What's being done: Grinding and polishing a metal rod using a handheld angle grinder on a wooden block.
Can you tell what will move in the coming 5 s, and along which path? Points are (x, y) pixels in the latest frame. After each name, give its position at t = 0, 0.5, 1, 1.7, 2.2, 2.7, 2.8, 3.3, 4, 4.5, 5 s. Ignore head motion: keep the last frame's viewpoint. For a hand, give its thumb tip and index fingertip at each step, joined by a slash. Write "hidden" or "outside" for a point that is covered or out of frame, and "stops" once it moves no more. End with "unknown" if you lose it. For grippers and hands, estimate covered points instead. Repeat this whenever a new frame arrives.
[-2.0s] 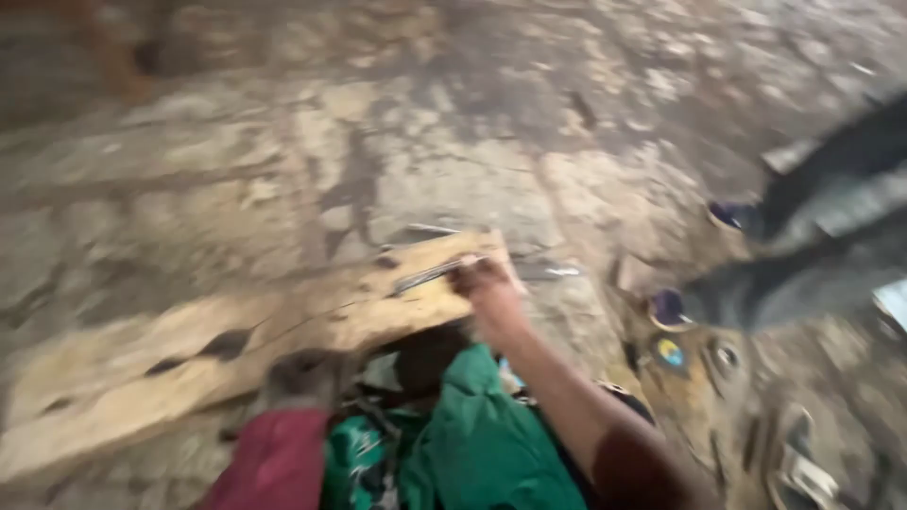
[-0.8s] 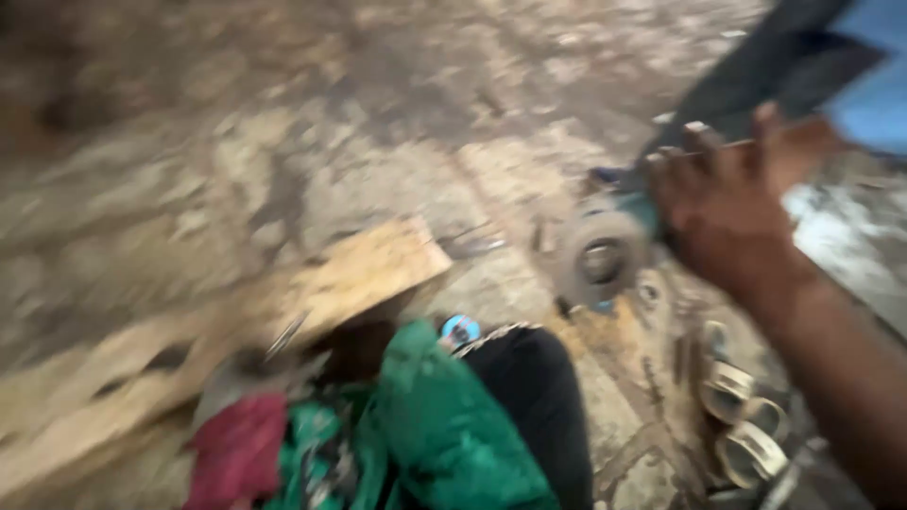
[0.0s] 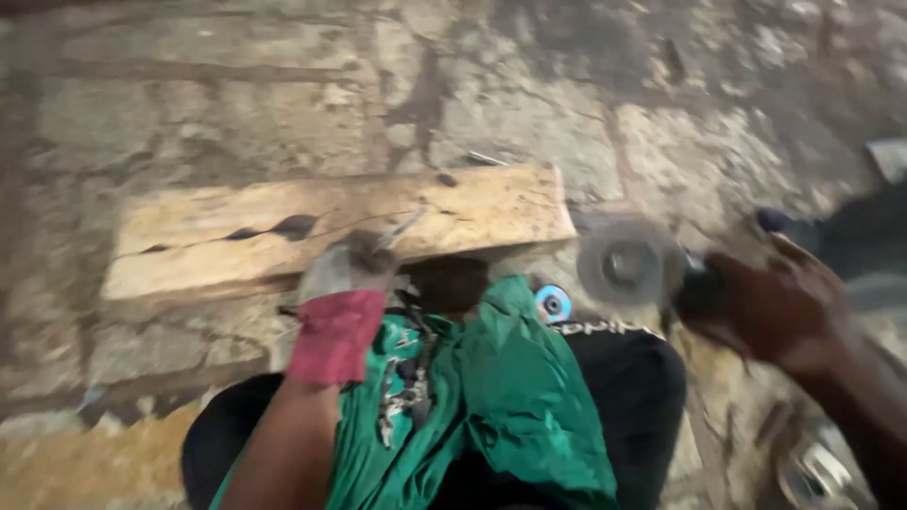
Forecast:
teal angle grinder: (680, 280) (811, 445) (678, 290) (610, 280) (600, 245) stops
shiny polished metal rod: (402, 227) (394, 217) (402, 224) (420, 209) (401, 202) (387, 225) (386, 229) (400, 225) (408, 240) (426, 223) (450, 232)
green printed cloth: (461, 411) (461, 411) (461, 411) (461, 411) (464, 407) (502, 386) (500, 399) (484, 399) (493, 423) (494, 445) (505, 371)
left hand: (374, 250)/(370, 253) (373, 246)/(367, 257) (375, 244)/(381, 257) (397, 231)/(392, 220) (387, 230)/(357, 219) (374, 244)/(371, 251) (372, 241)/(371, 250) (376, 235)/(370, 239) (396, 254)/(383, 255) (399, 238)/(405, 240) (429, 241)/(428, 228)
right hand: (687, 303)/(706, 275) (803, 471)/(809, 467) (662, 314)/(683, 324) (612, 316)/(624, 304) (580, 366)/(606, 358) (754, 355)/(764, 378) (787, 373)/(790, 396) (548, 288)/(539, 251) (690, 371)/(684, 387) (727, 441)/(723, 440) (493, 257)/(480, 229)

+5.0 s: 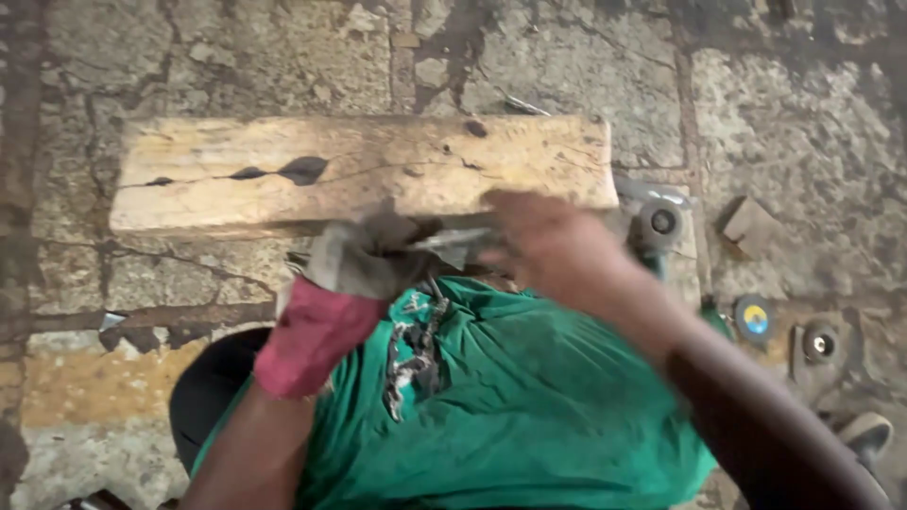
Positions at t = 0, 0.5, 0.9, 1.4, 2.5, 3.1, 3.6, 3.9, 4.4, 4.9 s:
shiny polished metal rod: (456, 238) (531, 97) (540, 126) (547, 93) stops
dull pointed metal rod: (496, 129) (496, 129) (496, 129) (506, 203) (481, 231) (490, 210) (479, 205) (484, 204) (453, 167) (400, 158)
left hand: (426, 252)/(428, 234) (407, 206)/(400, 212) (404, 207)/(387, 206) (396, 206)/(407, 212) (410, 232)/(413, 201) (459, 251)/(452, 261) (442, 235)/(426, 230) (437, 224)/(427, 239) (425, 188)/(391, 188) (418, 188)/(390, 201)
right hand: (512, 263)/(501, 228) (554, 108)/(550, 98) (549, 131)/(545, 130) (482, 199)/(488, 199) (483, 243)/(464, 229) (515, 206)/(501, 190) (544, 184)/(524, 172) (528, 192)/(521, 169) (565, 170)/(560, 152) (685, 154)/(682, 151)

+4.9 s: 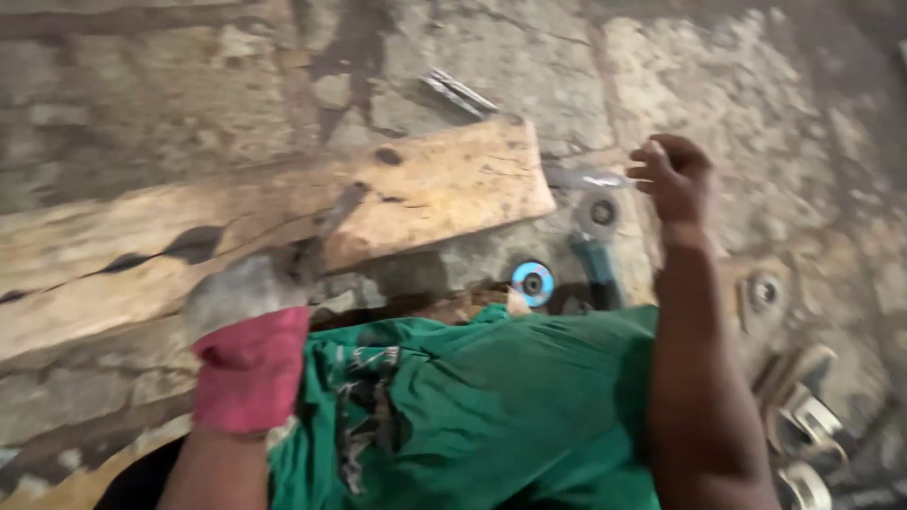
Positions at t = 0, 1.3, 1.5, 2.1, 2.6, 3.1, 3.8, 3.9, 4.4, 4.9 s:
teal angle grinder: (598, 252) (623, 241) (659, 196) (784, 220) outside outside outside outside (800, 223) (710, 145)
dull pointed metal rod: (337, 215) (322, 206) (323, 194) (324, 208) (377, 240) (359, 235) (355, 228) (350, 227) (315, 233) (275, 234)
left hand: (362, 249)/(334, 270) (319, 237)/(264, 191) (305, 251)/(282, 209) (329, 233)/(306, 243) (355, 269)/(343, 272) (375, 262)/(337, 267) (372, 252)/(327, 259) (376, 252)/(327, 255) (453, 262)/(424, 245) (476, 258)/(452, 243)
right hand: (652, 144)/(649, 140) (630, 255)/(649, 261) (639, 214)/(680, 205) (593, 200)/(638, 162) (646, 187)/(704, 155) (669, 190)/(702, 163) (695, 176)/(731, 160) (693, 178)/(730, 160) (663, 191)/(687, 181) (685, 143)/(789, 118)

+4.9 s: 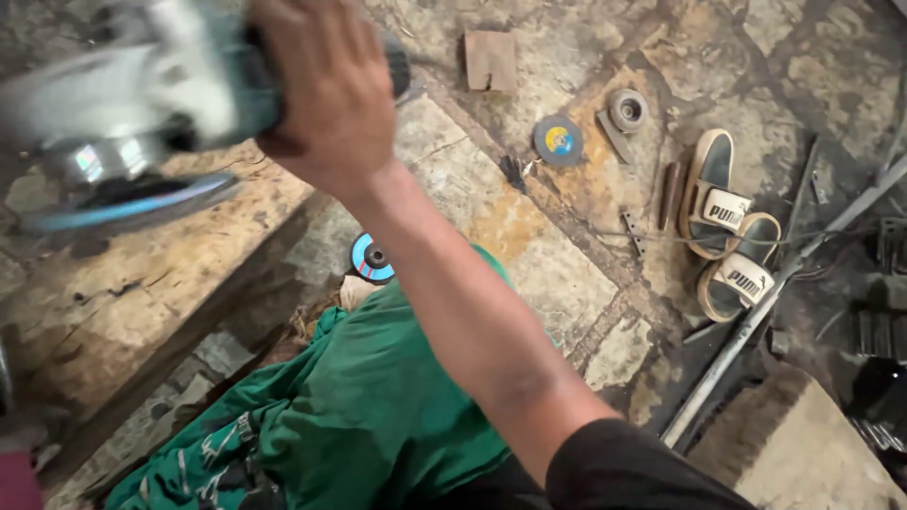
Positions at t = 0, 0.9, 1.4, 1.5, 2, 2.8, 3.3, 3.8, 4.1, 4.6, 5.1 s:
teal angle grinder: (206, 92) (344, 100) (344, 98) (345, 101) (338, 94) (349, 89) (344, 155) (302, 168) (281, 163) (259, 153) (260, 114)
dull pointed metal rod: (4, 380) (171, 285) (147, 278) (129, 283) (127, 294) (150, 339) (168, 356) (168, 356) (168, 356) (168, 356) (138, 312)
left hand: (291, 269)/(274, 264) (142, 344)/(109, 338) (106, 349)/(94, 342) (98, 336)/(88, 330) (86, 366)/(84, 362) (97, 357)/(92, 359) (399, 282)/(375, 254) (403, 272)/(404, 250) (382, 264)/(368, 256) (371, 292)/(347, 280) (117, 358)/(127, 334)
right hand: (250, 84)/outside (313, 140)/(323, 87) (313, 140)/(320, 104) (312, 139)/(321, 109) (312, 135)/(331, 88) (321, 131)/(340, 79) (314, 198)/(323, 151) (328, 140)/(296, 151) (305, 159)/(298, 140) (281, 159)/(252, 181) (265, 172)/(255, 139)

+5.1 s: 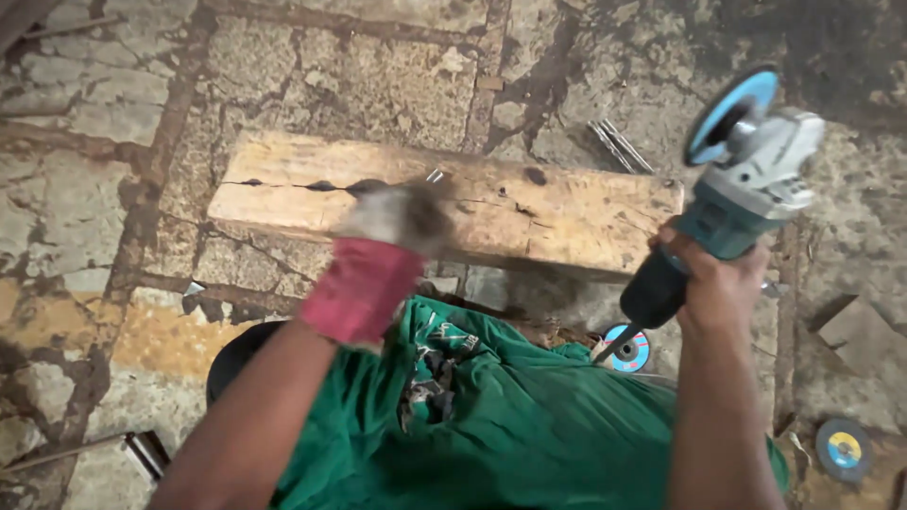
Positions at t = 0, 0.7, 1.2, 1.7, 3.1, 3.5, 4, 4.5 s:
teal angle grinder: (723, 213) (710, 191) (741, 189) (678, 216) (600, 235) (602, 236) (593, 241) (642, 223)
dull pointed metal rod: (428, 183) (446, 191) (459, 188) (506, 242) (520, 237) (519, 236) (517, 240) (532, 227)
left hand: (441, 222)/(449, 208) (422, 212)/(402, 163) (424, 196)/(411, 202) (455, 241)/(453, 226) (481, 240)/(481, 242) (482, 238)/(480, 243) (481, 233)/(479, 237) (481, 226)/(470, 231)
right hand: (670, 238)/(684, 212) (672, 203)/(693, 186) (698, 203)/(722, 191) (647, 243)/(673, 221) (588, 268)/(614, 235) (589, 270)/(616, 236) (584, 270)/(611, 235) (625, 252)/(659, 225)

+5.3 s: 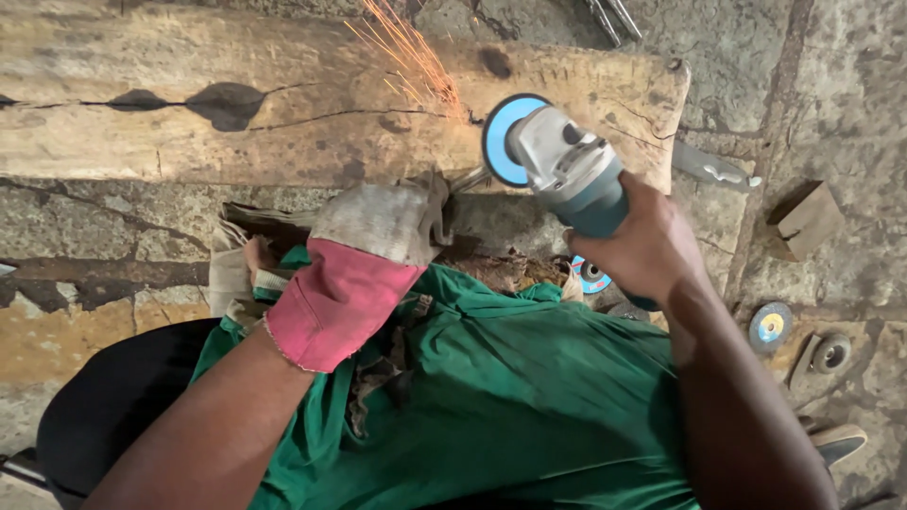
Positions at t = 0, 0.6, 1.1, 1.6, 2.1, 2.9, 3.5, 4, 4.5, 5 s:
teal angle grinder: (584, 193) (580, 194) (617, 166) (615, 173) (576, 196) (646, 168) (591, 186) (594, 182) (584, 186) (633, 169)
dull pointed metal rod: (469, 178) (469, 181) (484, 167) (481, 166) (465, 180) (486, 164) (474, 171) (477, 170) (473, 174) (485, 164)
left hand: (427, 215)/(417, 214) (421, 222)/(420, 220) (441, 213)/(424, 209) (432, 204)/(426, 190) (413, 206)/(423, 188) (430, 201)/(425, 208) (424, 203)/(418, 205) (424, 204)/(423, 202) (427, 201)/(430, 199) (426, 210)/(410, 184)
right hand: (574, 239)/(599, 189) (570, 242)/(595, 188) (598, 213)/(631, 165) (595, 222)/(625, 175) (569, 243)/(593, 185) (616, 217)/(654, 167) (579, 232)/(606, 181) (583, 230)/(608, 178) (574, 236)/(601, 178) (611, 214)/(642, 169)

